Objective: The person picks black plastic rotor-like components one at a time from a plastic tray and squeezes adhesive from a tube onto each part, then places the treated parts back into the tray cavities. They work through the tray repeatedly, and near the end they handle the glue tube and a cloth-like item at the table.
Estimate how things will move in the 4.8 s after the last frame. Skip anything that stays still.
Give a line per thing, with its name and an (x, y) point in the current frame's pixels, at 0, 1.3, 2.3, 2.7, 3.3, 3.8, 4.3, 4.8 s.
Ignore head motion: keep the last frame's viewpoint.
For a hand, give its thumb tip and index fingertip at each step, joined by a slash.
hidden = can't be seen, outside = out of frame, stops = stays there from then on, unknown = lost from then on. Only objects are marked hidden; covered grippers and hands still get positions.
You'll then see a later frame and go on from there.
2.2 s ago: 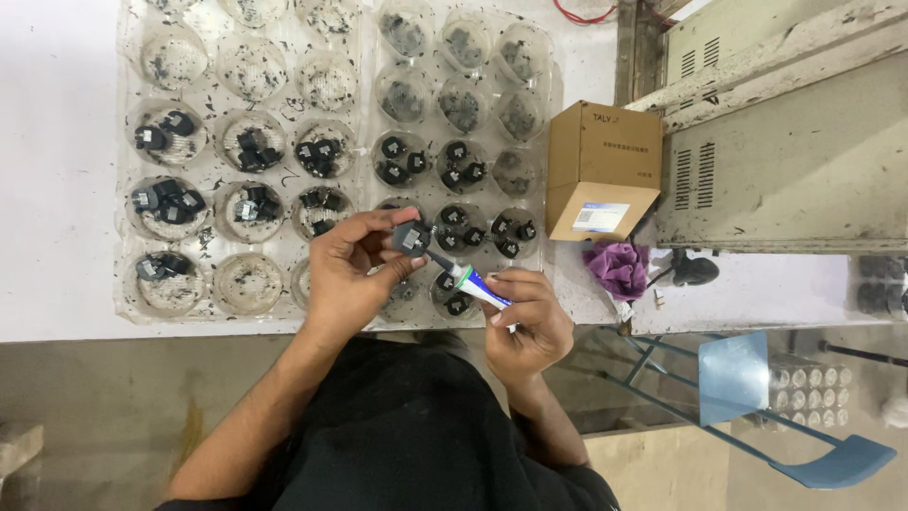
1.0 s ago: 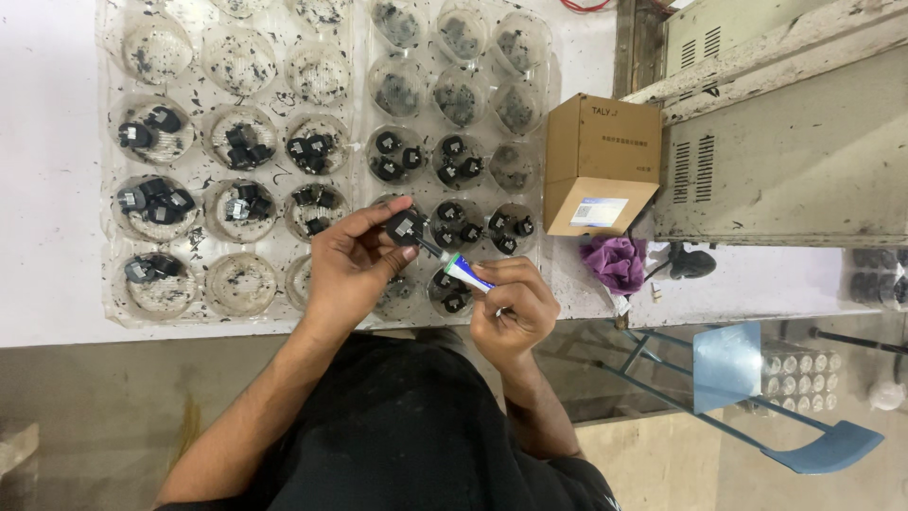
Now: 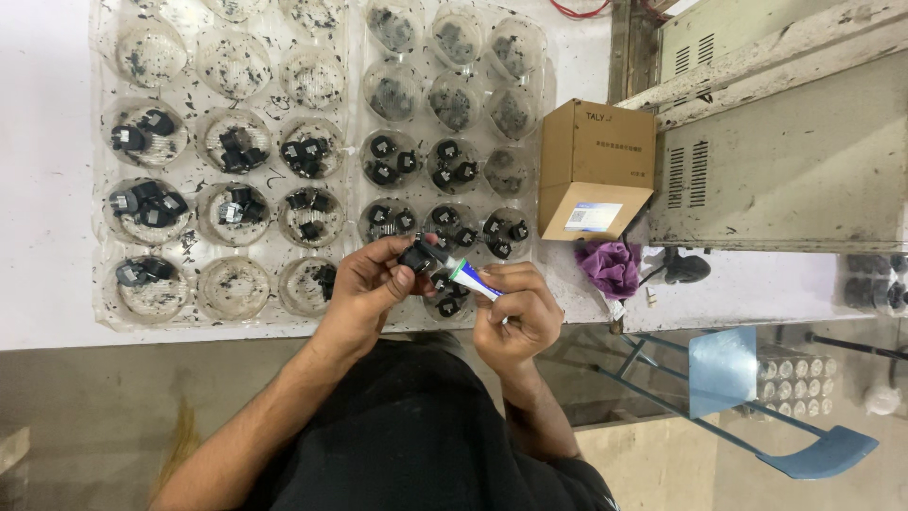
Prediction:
white and blue adhesive tube: (474, 280) (495, 288) (489, 285) (477, 281) (453, 312) (451, 311) (455, 311) (463, 279)
black plastic rotor part: (420, 258) (374, 307) stops
black plastic rotor part: (325, 274) (325, 274) (327, 254) (328, 246) (378, 272) (386, 274) (386, 272) (405, 260)
left hand: (409, 272)/(423, 245) (379, 323)/(358, 311) (323, 280)/(313, 261) (340, 263)/(312, 248) (386, 284)/(375, 256) (387, 292)/(379, 261) (391, 291)/(382, 257) (401, 272)/(412, 247)
right hand: (481, 282)/(500, 313) (492, 293)/(514, 315) (483, 290)/(502, 309) (473, 296)/(503, 294) (459, 317)/(481, 336) (463, 317)/(481, 337) (466, 315)/(487, 341) (461, 283)/(487, 307)

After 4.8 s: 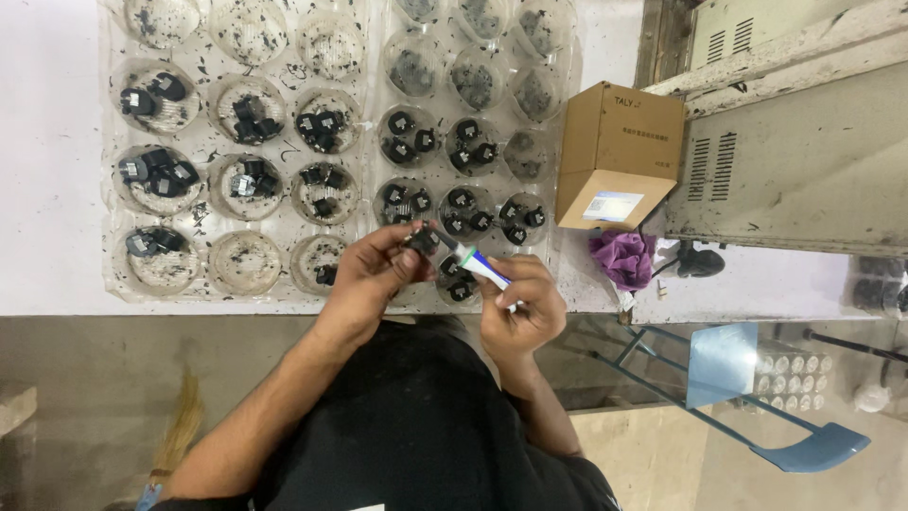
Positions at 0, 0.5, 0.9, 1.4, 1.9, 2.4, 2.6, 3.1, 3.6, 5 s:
white and blue adhesive tube: (481, 265) (470, 260) (469, 261) (541, 266) (641, 312) (676, 350) (696, 347) (716, 373) (704, 333) (635, 252)
black plastic rotor part: (421, 243) (416, 240) (414, 239) (411, 284) hidden hidden hidden (411, 284) stops
dark gray cloth: (699, 261) (699, 261) (699, 261) (699, 261) (699, 261) (699, 261) (699, 261) (695, 276) (691, 293) (648, 223)
left hand: (416, 255)/(428, 229) (410, 249)/(426, 232) (403, 246)/(425, 229) (407, 295)/(407, 274) (444, 300)/(451, 271) (633, 248)/(644, 236) (630, 213)/(650, 196) (684, 289)/(702, 263) (666, 293)/(667, 276) (643, 221)/(643, 220)
right hand: (478, 269)/(505, 296) (470, 260)/(491, 287) (472, 262)/(491, 284) (536, 269)/(557, 290) (634, 314)/(649, 338) (671, 351)/(682, 372) (689, 348)/(699, 368) (710, 375)/(717, 394) (698, 334)/(706, 352) (631, 265)/(628, 250)

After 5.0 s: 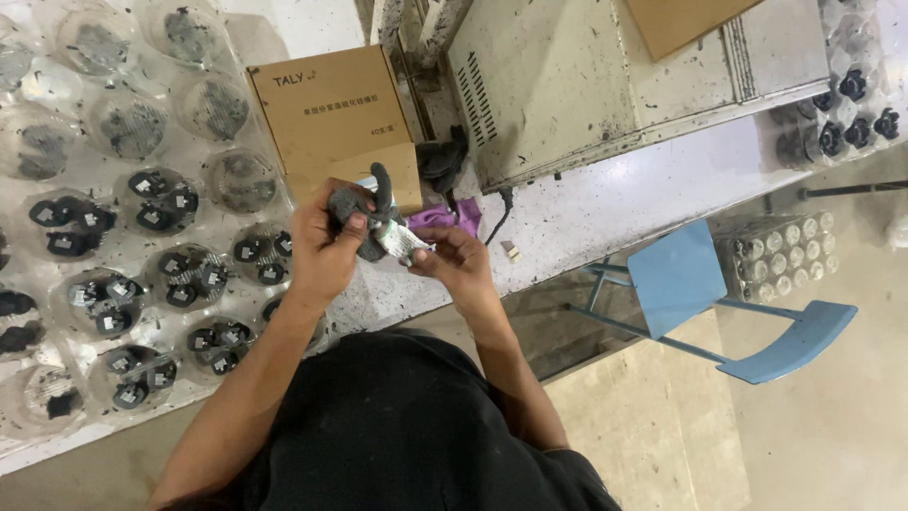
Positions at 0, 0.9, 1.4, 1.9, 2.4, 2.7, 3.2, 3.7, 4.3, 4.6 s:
white and blue adhesive tube: (400, 241) (414, 264) (414, 281) (415, 294) (413, 304) (420, 312) (421, 316) (420, 319) (413, 307) (402, 319)
dark gray cloth: (360, 216) (387, 216) (387, 244) (383, 247) (385, 258) (385, 264) (398, 279) (391, 273) (386, 273) (370, 267)
left hand: (366, 212)/(365, 210) (393, 225)/(392, 218) (393, 245)/(398, 240) (391, 247)/(397, 238) (391, 263)/(396, 242) (396, 265)/(397, 259) (405, 287)/(405, 273) (405, 276)/(405, 273) (398, 279)/(394, 273) (381, 271)/(379, 269)
right hand: (421, 251)/(418, 234) (434, 285)/(428, 269) (412, 306)/(403, 309) (425, 300)/(405, 323) (411, 320)/(402, 325) (428, 310)/(407, 322) (413, 330)/(412, 333) (424, 332)/(418, 333) (406, 324)/(404, 326) (410, 312)/(394, 330)

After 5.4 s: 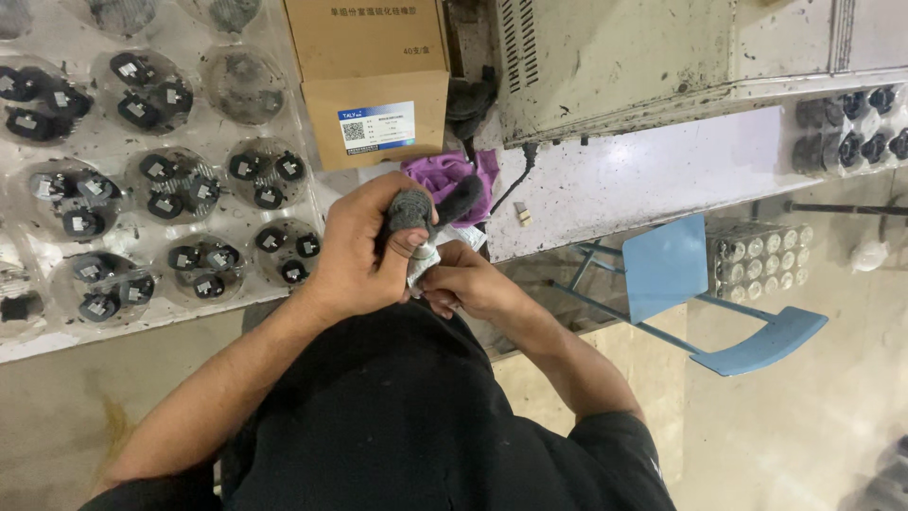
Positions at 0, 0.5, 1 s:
white and blue adhesive tube: (421, 260) (440, 254) (431, 255)
dark gray cloth: (417, 212) (435, 189) (421, 180)
left hand: (427, 227)/(420, 212) (438, 209)/(442, 188) (428, 194)/(428, 190)

